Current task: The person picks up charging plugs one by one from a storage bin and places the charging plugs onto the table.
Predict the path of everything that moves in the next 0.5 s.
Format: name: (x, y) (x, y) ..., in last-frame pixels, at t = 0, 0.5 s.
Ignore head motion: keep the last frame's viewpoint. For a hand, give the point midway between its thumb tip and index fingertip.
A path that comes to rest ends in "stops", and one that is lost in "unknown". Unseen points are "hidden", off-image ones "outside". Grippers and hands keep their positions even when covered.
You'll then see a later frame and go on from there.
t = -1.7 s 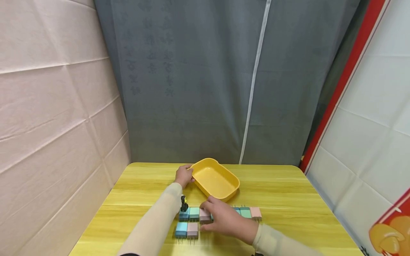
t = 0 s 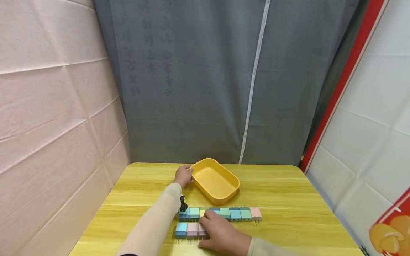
right hand: (198, 239) (220, 197)

